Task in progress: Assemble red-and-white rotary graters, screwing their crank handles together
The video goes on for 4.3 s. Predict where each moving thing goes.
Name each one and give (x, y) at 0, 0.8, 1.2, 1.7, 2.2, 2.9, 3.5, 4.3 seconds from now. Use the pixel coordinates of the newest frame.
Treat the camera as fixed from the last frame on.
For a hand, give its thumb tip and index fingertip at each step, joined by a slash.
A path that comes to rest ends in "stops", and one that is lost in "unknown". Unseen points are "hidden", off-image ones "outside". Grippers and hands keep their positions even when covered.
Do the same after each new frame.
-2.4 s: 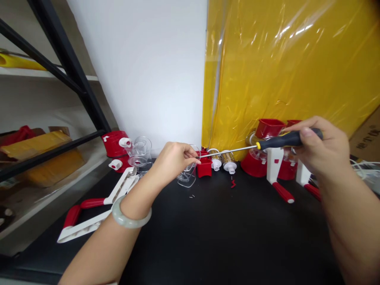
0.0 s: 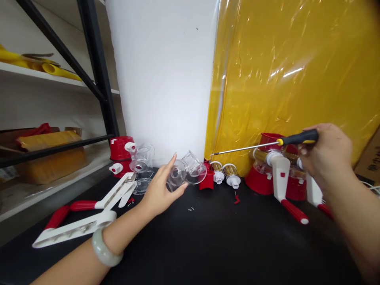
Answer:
black and yellow screwdriver: (286, 141) (274, 148) (275, 149) (273, 149) (269, 151) (263, 156) (279, 190) (271, 188)
clear plastic grater housing: (186, 171) (192, 179) (193, 179) (193, 179) (194, 181) (189, 179) (196, 192) (195, 188)
small metal screw: (212, 154) (208, 171) (208, 171) hidden hidden hidden hidden hidden
left hand: (184, 184)/(175, 157) (187, 191)/(182, 160) (188, 191)/(182, 160) (187, 191)/(182, 161) (188, 193)/(184, 161) (184, 193)/(182, 162) (187, 200)/(193, 171) (186, 197)/(185, 170)
right hand: (311, 133)/(313, 130) (293, 134)/(295, 136) (294, 133)/(296, 136) (291, 136)/(291, 137) (288, 138)/(286, 138) (283, 143)/(277, 145) (311, 181)/(303, 178) (302, 184)/(299, 176)

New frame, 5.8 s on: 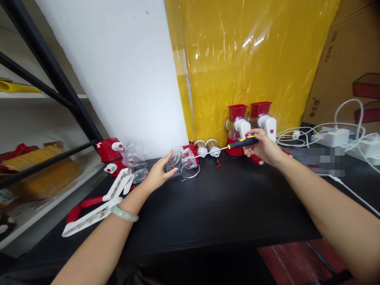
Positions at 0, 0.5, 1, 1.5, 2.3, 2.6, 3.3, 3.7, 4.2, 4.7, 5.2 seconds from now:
right hand: (250, 134)/(251, 135) (246, 137)/(251, 137) (252, 132)/(249, 137) (250, 135)/(253, 133) (249, 135)/(252, 132) (249, 136)/(254, 132) (256, 130)/(253, 134) (255, 130)/(254, 136) (255, 130)/(254, 134) (253, 130)/(253, 138) (251, 133)/(251, 136)

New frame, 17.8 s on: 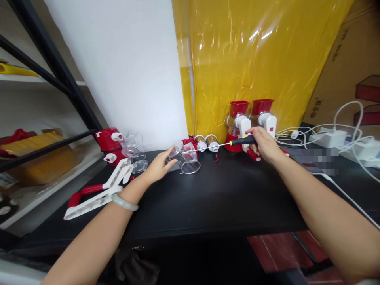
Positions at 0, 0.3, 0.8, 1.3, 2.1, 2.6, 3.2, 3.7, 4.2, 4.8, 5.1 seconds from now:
right hand: (253, 129)/(250, 132) (249, 132)/(251, 130) (251, 129)/(250, 132) (248, 133)/(251, 130) (249, 131)/(250, 131) (250, 131)/(251, 130) (250, 130)/(249, 132) (252, 130)/(251, 131) (249, 132)/(246, 133) (250, 139)/(247, 137) (251, 129)/(246, 137)

